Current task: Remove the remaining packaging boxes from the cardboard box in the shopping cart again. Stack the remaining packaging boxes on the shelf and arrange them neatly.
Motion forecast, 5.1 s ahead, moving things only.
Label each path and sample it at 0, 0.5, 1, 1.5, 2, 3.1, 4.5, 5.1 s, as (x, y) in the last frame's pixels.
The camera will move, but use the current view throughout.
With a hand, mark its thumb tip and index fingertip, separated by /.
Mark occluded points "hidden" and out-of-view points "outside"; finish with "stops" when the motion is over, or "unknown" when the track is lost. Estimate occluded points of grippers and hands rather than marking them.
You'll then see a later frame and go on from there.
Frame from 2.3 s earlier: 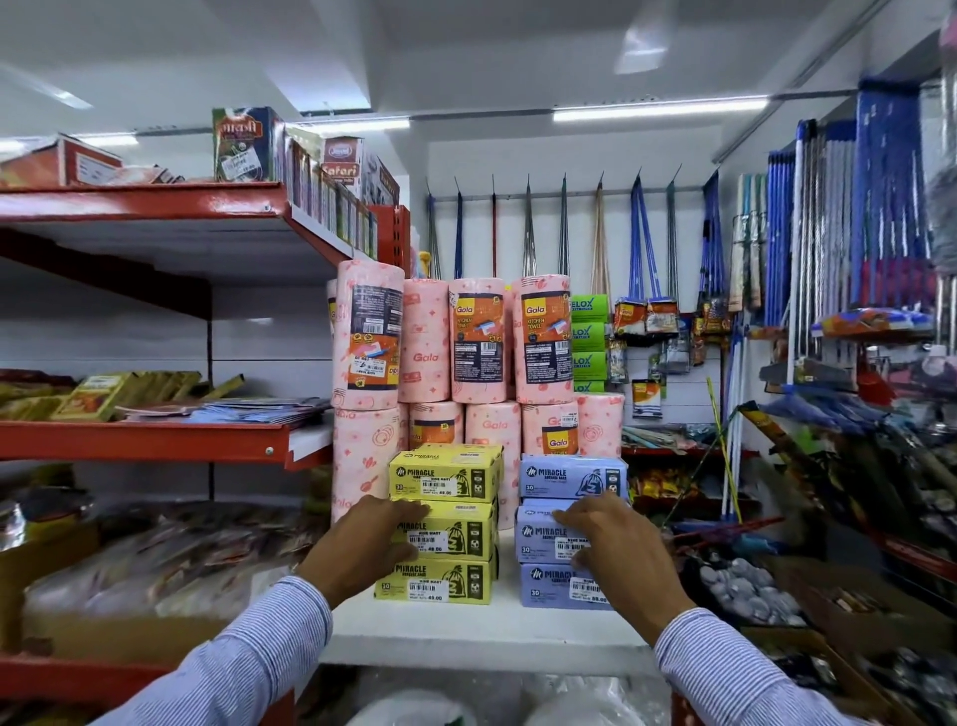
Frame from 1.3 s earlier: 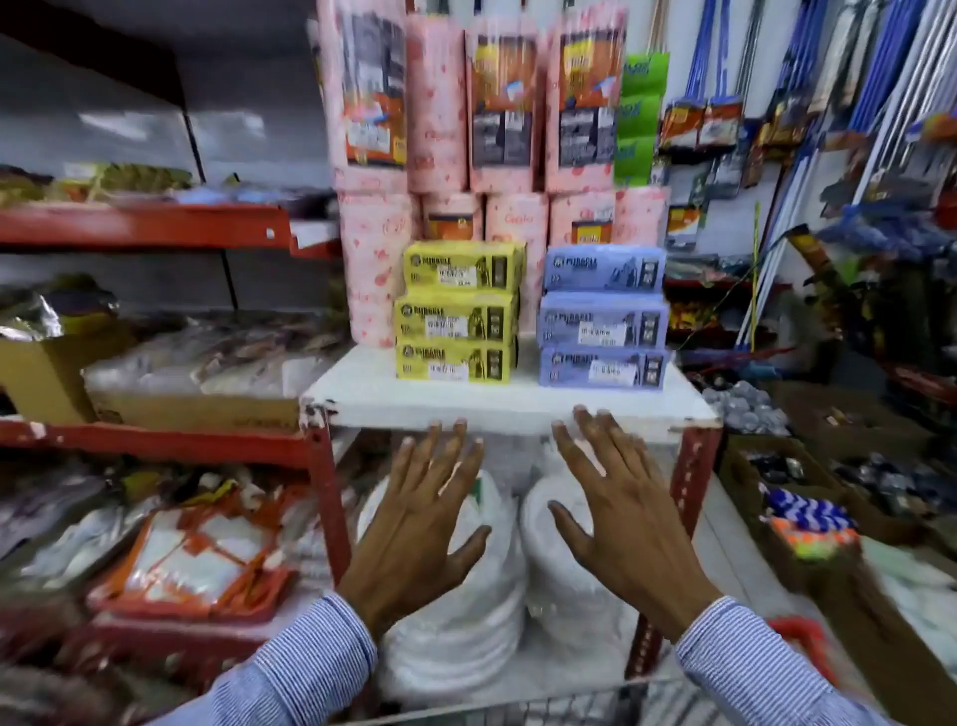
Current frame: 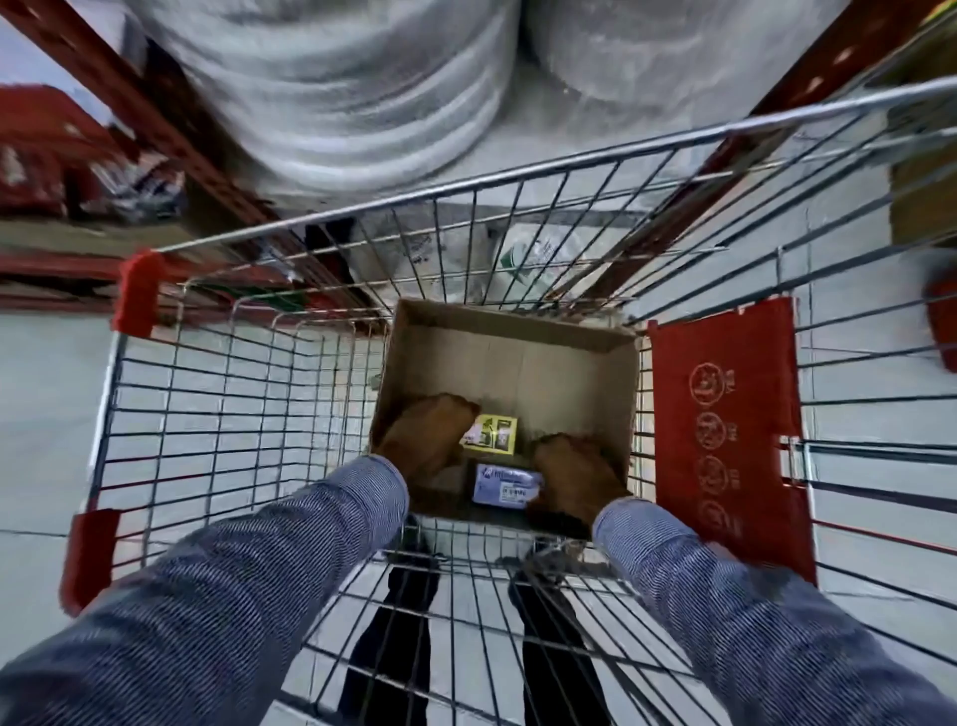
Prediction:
yellow packaging box: (480, 434) (459, 356) hidden hidden hidden hidden hidden hidden
blue packaging box: (516, 488) (532, 430) hidden hidden hidden hidden hidden hidden
left hand: (461, 446)/(475, 405) (463, 405)/(447, 344) unknown
right hand: (530, 492)/(538, 473) (539, 473)/(552, 416) unknown

